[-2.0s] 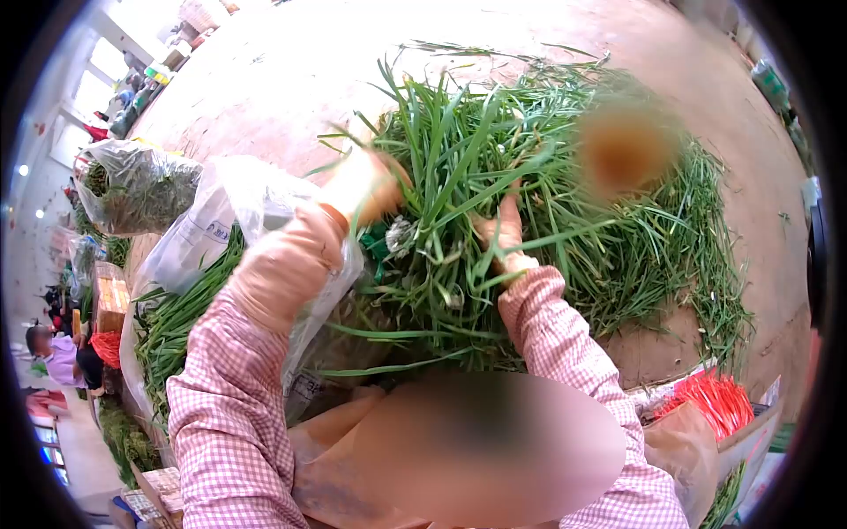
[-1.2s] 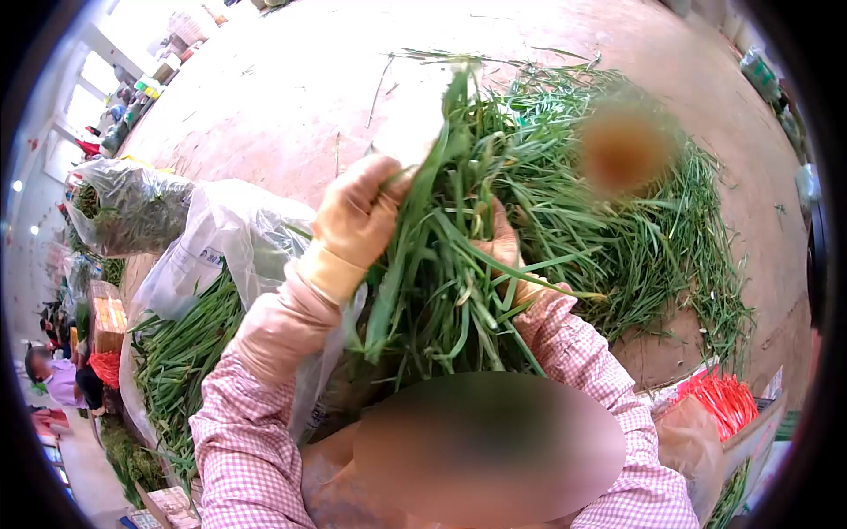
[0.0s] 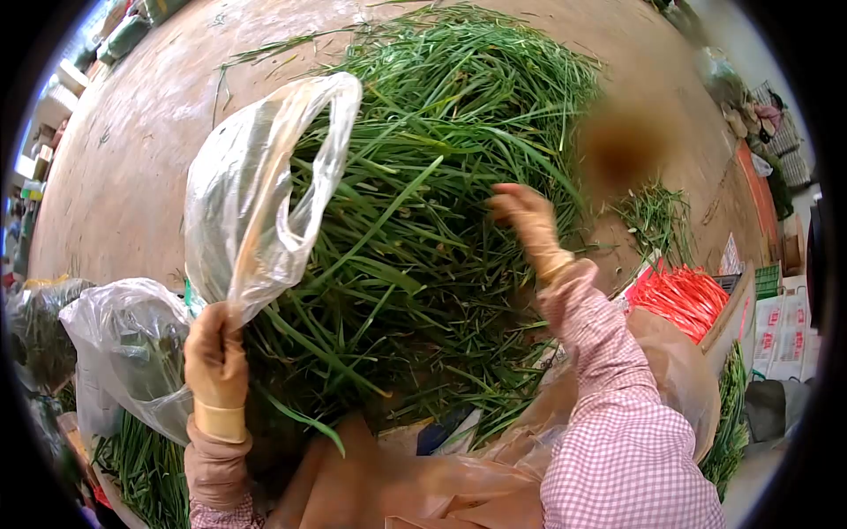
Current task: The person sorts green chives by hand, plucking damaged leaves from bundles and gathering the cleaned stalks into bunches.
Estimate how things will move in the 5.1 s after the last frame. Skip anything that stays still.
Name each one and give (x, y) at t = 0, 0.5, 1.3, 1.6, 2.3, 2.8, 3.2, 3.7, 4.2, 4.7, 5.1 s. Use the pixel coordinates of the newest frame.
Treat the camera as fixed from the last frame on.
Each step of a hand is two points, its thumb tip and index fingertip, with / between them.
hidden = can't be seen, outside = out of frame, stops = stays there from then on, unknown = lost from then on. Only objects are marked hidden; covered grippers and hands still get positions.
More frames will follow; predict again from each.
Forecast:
heap of loose chive leaves: (437, 198) (389, 214) (416, 202) stops
small clear plastic bag with handles: (258, 192) (276, 134) (269, 128) (228, 193) (258, 122) stops
left hand: (229, 321)/(230, 313) (185, 255)/(151, 196) (223, 207)/(212, 161) (222, 307)/(230, 284) outside outside (124, 492)/(103, 482) (144, 506)/(129, 496) (143, 508)/(131, 503) stops
right hand: (499, 197)/(495, 189) (511, 146)/(537, 156) (217, 221)/(214, 179) (273, 166)/(277, 141) outside/(194, 517) (126, 473)/(113, 456) (104, 425)/(104, 402) (119, 443)/(111, 401) (121, 450)/(112, 411) (118, 444)/(102, 400) (129, 438)/(114, 410)

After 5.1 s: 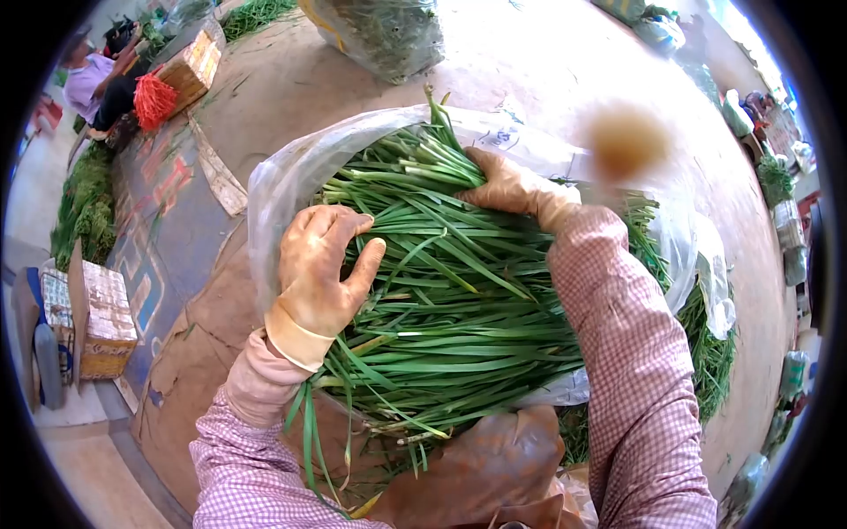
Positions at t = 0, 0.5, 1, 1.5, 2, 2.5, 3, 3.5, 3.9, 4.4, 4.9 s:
bunch of green chives: (476, 175) (503, 180) (465, 200) (556, 189) (533, 199) (538, 246) (694, 333) (691, 455) (660, 467) (658, 484) (667, 454)
left hand: (376, 244)/(367, 223) (372, 253)/(368, 231) (373, 246)/(360, 210) (375, 258)/(369, 223) (448, 185)/(428, 141) (502, 206)/(503, 203) (462, 202)/(464, 183) (737, 400)/(735, 363) (702, 505)/(685, 478) (642, 523)/(631, 519) (693, 433)/(689, 429)
right hand: (456, 197)/(458, 158) (495, 221)/(491, 148) (434, 221)/(451, 141) (515, 195)/(516, 157) (498, 241)/(504, 170) (469, 274)/(467, 196) (769, 350)/(766, 326) (731, 497)/(736, 483) (696, 497)/(698, 480) (685, 491)/(686, 476) (585, 486)/(580, 464)

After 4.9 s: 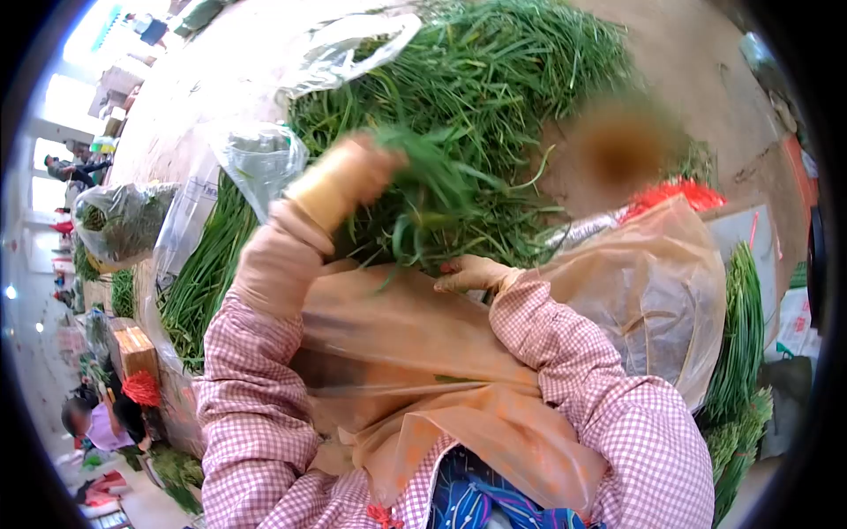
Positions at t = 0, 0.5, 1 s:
bunch of green chives: (421, 179) (407, 125) (389, 195)
left hand: (383, 146)/(387, 146) (348, 137)/(350, 125) (347, 142)/(349, 130)
right hand: (433, 281)/(437, 265) (447, 262)/(447, 263) (466, 258)/(463, 256)

